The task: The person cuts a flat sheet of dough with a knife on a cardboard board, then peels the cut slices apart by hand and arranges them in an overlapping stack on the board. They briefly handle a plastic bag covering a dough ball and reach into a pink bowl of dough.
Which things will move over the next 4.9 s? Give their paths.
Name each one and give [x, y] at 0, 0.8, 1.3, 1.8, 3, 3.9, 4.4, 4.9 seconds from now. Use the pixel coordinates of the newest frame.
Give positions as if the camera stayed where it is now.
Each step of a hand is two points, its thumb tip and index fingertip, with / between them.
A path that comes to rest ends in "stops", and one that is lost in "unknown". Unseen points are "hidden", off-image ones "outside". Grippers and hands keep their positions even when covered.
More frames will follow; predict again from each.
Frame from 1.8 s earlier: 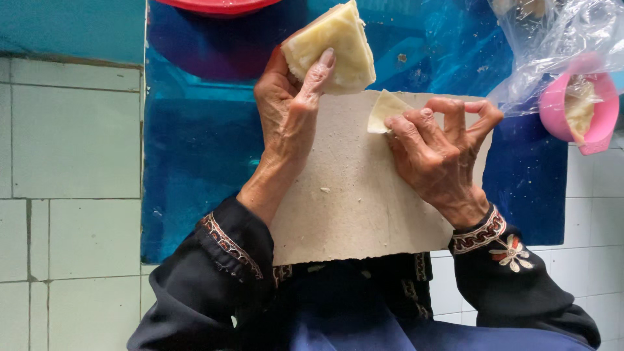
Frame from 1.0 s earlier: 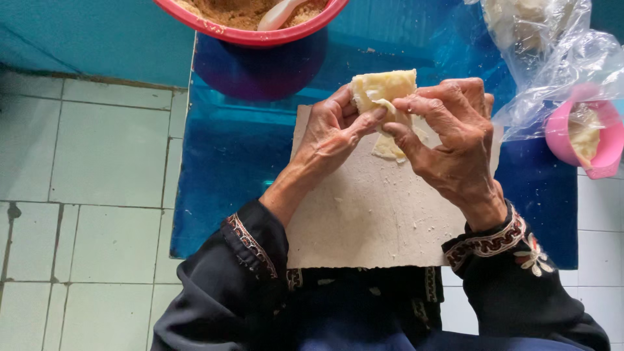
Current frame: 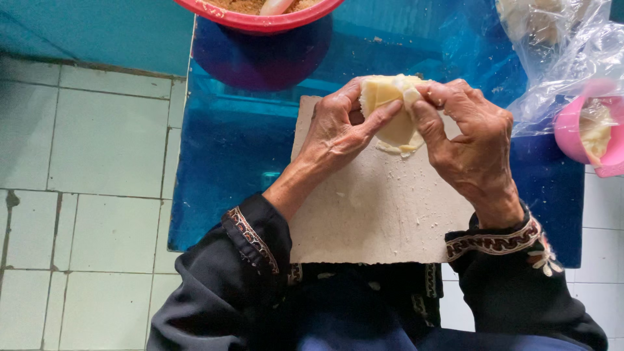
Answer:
stack of thin dough slices: [388, 107] [374, 82] [372, 80] [375, 81] [389, 89] [391, 102] [387, 95] [379, 86]
thin dough slice: [409, 98] [423, 106] [406, 146] [402, 137] [407, 143] [407, 143] [407, 143] hidden
thin dough slice: hidden hidden hidden hidden [397, 91] [427, 90] [448, 97] [411, 142]
left hand: [395, 111]/[390, 87] [364, 78]/[364, 70] [361, 74]/[365, 66] [364, 74]/[365, 68] [385, 108]/[389, 78] [393, 104]/[389, 81] [381, 90]/[378, 81] [373, 83]/[371, 71]
right hand: [409, 107]/[416, 86] [435, 112]/[435, 107] [421, 159]/[414, 147] [414, 137]/[414, 128] [397, 113]/[405, 97] [435, 86]/[432, 77] [455, 111]/[460, 105] [406, 168]/[408, 158]

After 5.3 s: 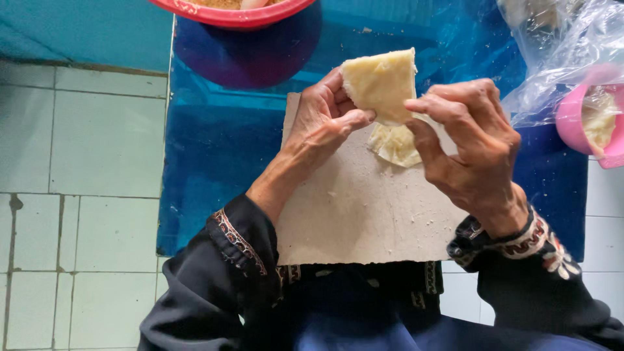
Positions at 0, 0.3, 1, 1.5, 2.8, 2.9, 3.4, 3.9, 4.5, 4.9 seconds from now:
thin dough slice: hidden [382, 82] [382, 88] [397, 95] [410, 151] [410, 152] [407, 161] stops
thin dough slice: hidden hidden hidden hidden hidden hidden hidden [386, 89] [390, 103] [390, 104]
left hand: [375, 114]/[374, 71] [381, 106]/[380, 68] [380, 100]/[376, 63] [383, 101]/[379, 64] [362, 81]/[361, 65] [363, 81]/[361, 66] [375, 117]/[376, 70] [382, 108]/[383, 70] [385, 110]/[378, 59] [385, 106]/[381, 63]
right hand: [403, 128]/[412, 105] [385, 106]/[393, 86] [387, 112]/[399, 92] [404, 95]/[404, 86] [424, 175]/[416, 163] [421, 178]/[414, 167] [418, 138]/[425, 119] [390, 114]/[400, 94] [407, 106]/[404, 102] [403, 109]/[401, 97]

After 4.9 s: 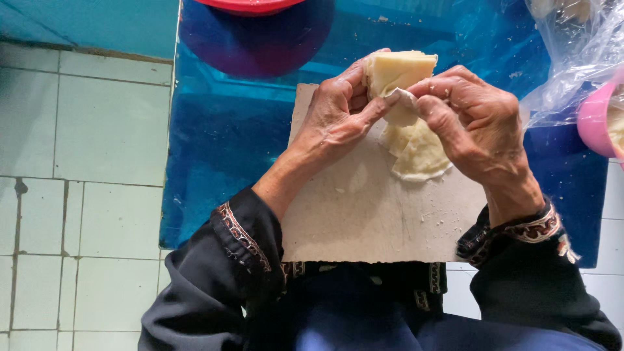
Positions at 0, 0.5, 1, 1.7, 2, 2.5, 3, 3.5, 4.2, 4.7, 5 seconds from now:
thin dough slice: [404, 98] [398, 87] [483, 98] [430, 163] [439, 155] [435, 139] [425, 164] [431, 164] stops
thin dough slice: hidden hidden hidden hidden hidden hidden hidden hidden [411, 94] [424, 91] [489, 104]
left hand: [398, 100]/[395, 54] [396, 95]/[394, 55] [385, 80]/[387, 64] [379, 80]/[380, 64] [380, 80]/[379, 61] [383, 78]/[383, 60] [383, 80]/[384, 62] [387, 108]/[393, 64] [400, 103]/[402, 64] [396, 97]/[396, 67] [382, 79]/[381, 58]
right hand: [418, 103]/[416, 90] [408, 109]/[417, 84] [516, 90]/[501, 81] [441, 178]/[434, 167] [450, 156]/[452, 149] [451, 148]/[453, 140] [436, 178]/[428, 169] [430, 162]/[444, 138] [429, 98]/[421, 91] [432, 89]/[431, 83] [509, 111]/[509, 93]

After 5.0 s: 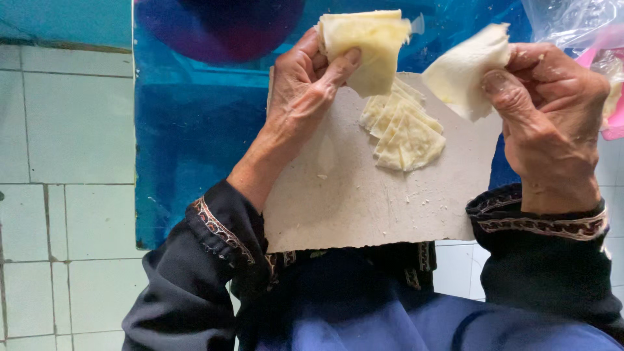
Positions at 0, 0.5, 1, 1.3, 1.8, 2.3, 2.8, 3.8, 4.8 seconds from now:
stack of thin dough slices: [365, 50] [358, 51] [360, 52] [361, 51] [365, 50] [367, 50] [380, 54] [381, 69] [367, 62]
thin dough slice: [466, 73] [412, 145] [413, 152] [413, 151] [413, 151] [413, 149] [412, 151] [412, 151] hidden
thin dough slice: hidden hidden hidden hidden hidden hidden [383, 61] [445, 50] [417, 155]
left hand: [357, 54]/[356, 32] [350, 53]/[349, 28] [352, 55]/[351, 28] [354, 54]/[353, 30] [358, 54]/[356, 31] [360, 56]/[358, 33] [371, 80]/[377, 46] [377, 74]/[377, 41] [358, 59]/[360, 40]
right hand: [488, 79]/[487, 61] [431, 161]/[426, 156] [425, 171]/[421, 161] [412, 180]/[417, 162] [408, 179]/[411, 163] [411, 172]/[415, 161] [378, 86]/[392, 58] [468, 49]/[441, 41] [437, 165]/[421, 149]

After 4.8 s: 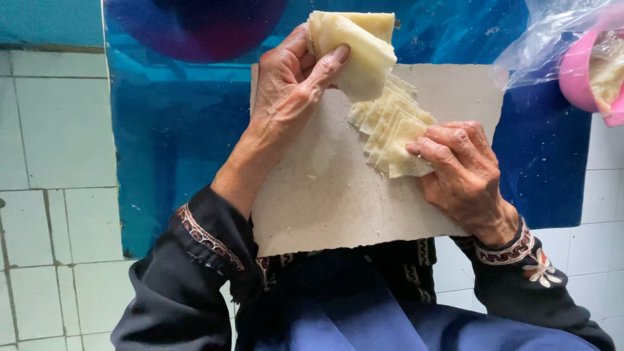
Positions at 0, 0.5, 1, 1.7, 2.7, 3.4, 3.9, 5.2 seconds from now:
stack of thin dough slices: [355, 53] [357, 53] [359, 53] [366, 53] [367, 56] [368, 55] [361, 60] [364, 52]
thin dough slice: hidden hidden hidden hidden [388, 60] [454, 103] [450, 103] hidden
left hand: [344, 50]/[347, 29] [346, 52]/[347, 29] [350, 54]/[352, 30] [357, 71]/[358, 30] [368, 77]/[370, 37] [358, 66]/[361, 34] [353, 70]/[355, 40] [356, 79]/[354, 33]
right hand: [432, 158]/[415, 142] [417, 160]/[418, 149] [410, 171]/[422, 146] [419, 130]/[429, 116] [403, 57]/[396, 57] [494, 92]/[470, 74] [450, 126]/[460, 114] [377, 166]/[376, 153]

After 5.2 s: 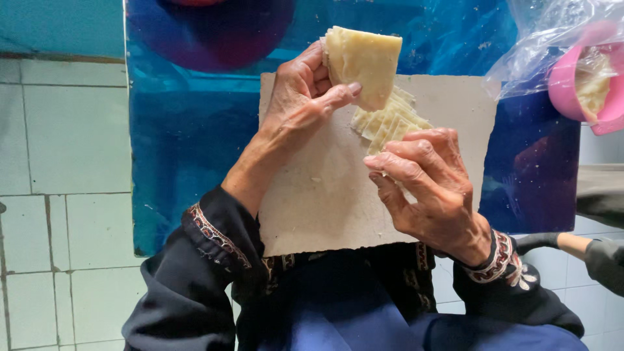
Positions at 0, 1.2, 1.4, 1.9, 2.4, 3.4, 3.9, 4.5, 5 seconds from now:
stack of thin dough slices: [365, 64] [351, 72] [351, 74] [349, 75] [355, 71] [366, 68] [369, 66] [364, 56] [362, 64]
round dough in plastic bag: hidden outside outside [574, 1] [536, 6] outside outside outside outside
left hand: [358, 89]/[356, 47] [347, 93]/[347, 49] [345, 96]/[344, 52] [342, 96]/[342, 50] [352, 93]/[353, 54] [361, 90]/[362, 53] [362, 87]/[363, 48] [362, 87]/[362, 39] [366, 78]/[362, 45]
right hand: [378, 171]/[376, 158] outside outside outside [532, 47]/outside outside outside [387, 34]/outside [386, 70]/[384, 60]

